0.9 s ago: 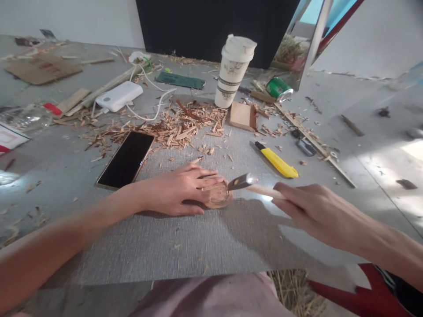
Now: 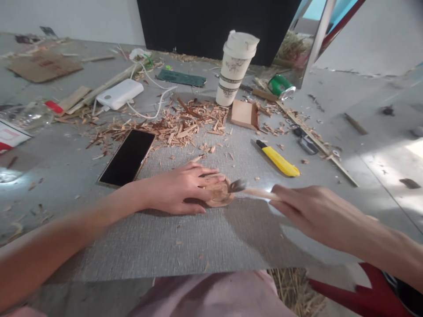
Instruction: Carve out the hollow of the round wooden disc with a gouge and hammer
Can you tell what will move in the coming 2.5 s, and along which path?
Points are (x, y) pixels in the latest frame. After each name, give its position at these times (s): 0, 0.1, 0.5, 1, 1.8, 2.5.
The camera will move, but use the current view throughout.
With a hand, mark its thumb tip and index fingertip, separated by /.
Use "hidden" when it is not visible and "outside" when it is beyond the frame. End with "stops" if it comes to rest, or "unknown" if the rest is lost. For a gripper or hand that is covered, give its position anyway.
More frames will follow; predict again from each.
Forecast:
small hammer with wooden handle: (258, 194) (258, 196) (258, 198) (258, 194) (229, 165) (230, 172)
left hand: (205, 212)/(212, 206) (205, 212)/(211, 207) (205, 212)/(218, 206) (204, 211)/(213, 208) (213, 207)/(214, 205) (209, 238)/(220, 210)
right hand: (271, 202)/(283, 210) (270, 203)/(282, 211) (272, 204)/(283, 212) (271, 200)/(287, 212) (226, 183)/(232, 182) (230, 192)/(234, 191)

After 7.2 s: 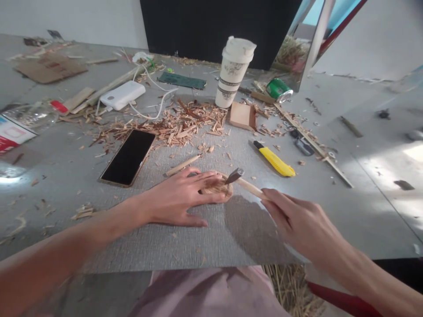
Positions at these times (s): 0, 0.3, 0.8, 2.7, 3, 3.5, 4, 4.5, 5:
small hammer with wooden handle: (254, 190) (256, 188) (262, 186) hidden (265, 187) (261, 198) (259, 198) (262, 188) (258, 167)
round wooden disc: (217, 188) (217, 188) (217, 188) (217, 188) (217, 188) (217, 188) (217, 188) (224, 187) (225, 178)
left hand: (209, 227)/(227, 199) (209, 227)/(226, 199) (209, 227)/(226, 199) (210, 227)/(225, 201) (208, 227)/(226, 200) (210, 227)/(226, 201) (210, 232)/(222, 202) (220, 241)/(222, 200) (220, 226)/(227, 188)

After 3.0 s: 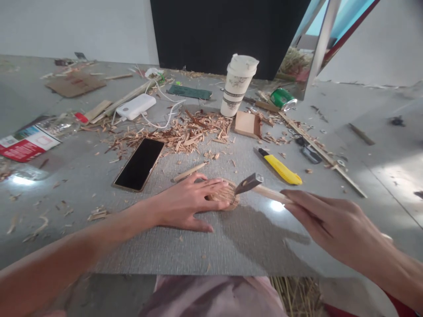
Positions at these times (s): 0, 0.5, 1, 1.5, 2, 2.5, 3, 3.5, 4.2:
small hammer with wooden handle: (271, 195) (266, 206) (264, 206) (268, 196) (264, 175) (274, 175) (262, 169) (247, 168) (245, 167)
round wooden disc: (223, 195) (223, 195) (223, 195) (229, 194) (231, 185) stops
left hand: (214, 233)/(231, 207) (216, 234)/(231, 208) (216, 238)/(228, 209) (226, 248)/(228, 207) (226, 233)/(232, 195) (224, 219)/(231, 191) (231, 193)/(232, 173) (229, 195)/(228, 174) (230, 191)/(227, 177)
right hand: (286, 210)/(274, 201) (284, 216)/(274, 207) (284, 216)/(274, 209) (284, 204)/(273, 200) (275, 177)/(265, 174) (283, 179)/(275, 177) (255, 183)/(260, 182) (245, 187)/(250, 180) (243, 186)/(248, 179)

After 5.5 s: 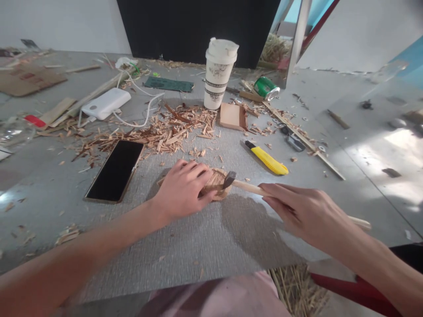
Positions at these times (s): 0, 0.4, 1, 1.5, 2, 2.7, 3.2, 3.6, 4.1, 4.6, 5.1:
small hammer with wooden handle: (252, 188) (265, 188) (246, 215) (237, 215) (245, 209) (246, 208) (258, 200) (263, 181) (257, 186) (273, 178) (276, 170)
left hand: (214, 190)/(210, 179) (213, 189)/(207, 180) (215, 190)/(208, 180) (214, 197)/(210, 179) (204, 213)/(217, 200) (204, 223)/(221, 201) (205, 223)/(220, 202) (205, 224)/(219, 202) (206, 223)/(222, 202) (207, 225)/(219, 202) (209, 225)/(219, 200)
right hand: (268, 199)/(259, 194) (274, 198)/(280, 202) (243, 203)/(227, 190) (249, 202)/(230, 195) (254, 197)/(239, 196) (253, 196)/(241, 196) (255, 200)/(245, 181) (274, 186)/(281, 192) (266, 190)/(280, 195) (276, 183)/(284, 192) (283, 176)/(303, 191)

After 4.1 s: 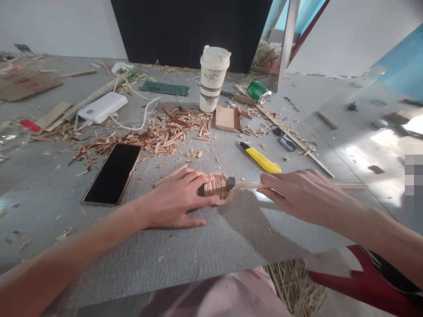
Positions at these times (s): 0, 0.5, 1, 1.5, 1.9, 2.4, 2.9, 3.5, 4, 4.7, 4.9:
small hammer with wooden handle: (252, 185) (266, 176) (269, 169) (261, 181) (261, 188) (252, 191) (251, 193) (264, 188) (251, 196) (253, 184) (255, 180)
left hand: (204, 223)/(219, 201) (205, 224)/(216, 202) (207, 224)/(216, 200) (220, 230)/(219, 196) (219, 228)/(218, 197) (217, 228)/(210, 201) (219, 228)/(211, 202) (218, 228)/(211, 204) (221, 230)/(211, 203) (218, 229)/(210, 202) (218, 226)/(210, 201)
right hand: (260, 188)/(274, 193) (269, 181)/(277, 189) (275, 175)/(294, 189) (269, 189)/(273, 194) (266, 197)/(275, 205) (261, 200)/(272, 206) (258, 201)/(269, 208) (266, 201)/(276, 208) (262, 205)/(273, 215) (258, 194)/(270, 203) (258, 190)/(269, 200)

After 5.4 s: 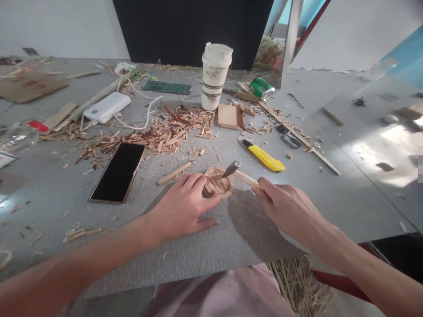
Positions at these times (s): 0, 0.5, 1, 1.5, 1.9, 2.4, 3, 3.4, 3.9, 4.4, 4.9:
small hammer with wooden handle: (250, 180) (250, 180) (248, 173) (258, 171) (230, 163) (243, 183) (242, 180) (248, 182) (250, 184) (258, 170) (244, 141)
round wooden disc: (218, 183) (218, 183) (218, 183) (219, 181) (212, 185) (209, 188) (209, 184) stops
left hand: (222, 225)/(213, 198) (221, 225)/(216, 197) (210, 227)/(221, 195) (202, 222)/(220, 196) (214, 236)/(216, 195) (216, 232)/(215, 189) (219, 235)/(210, 194) (221, 229)/(213, 191) (221, 229)/(212, 192) (217, 227)/(212, 191) (214, 221)/(215, 189)
right hand: (254, 191)/(265, 198) (253, 188)/(263, 197) (252, 182)/(261, 188) (256, 180)/(272, 191) (224, 171)/(232, 181) (256, 192)/(249, 187) (251, 190)/(246, 187) (261, 193)/(253, 188) (259, 197)/(252, 191) (264, 183)/(267, 192) (246, 148)/(241, 156)

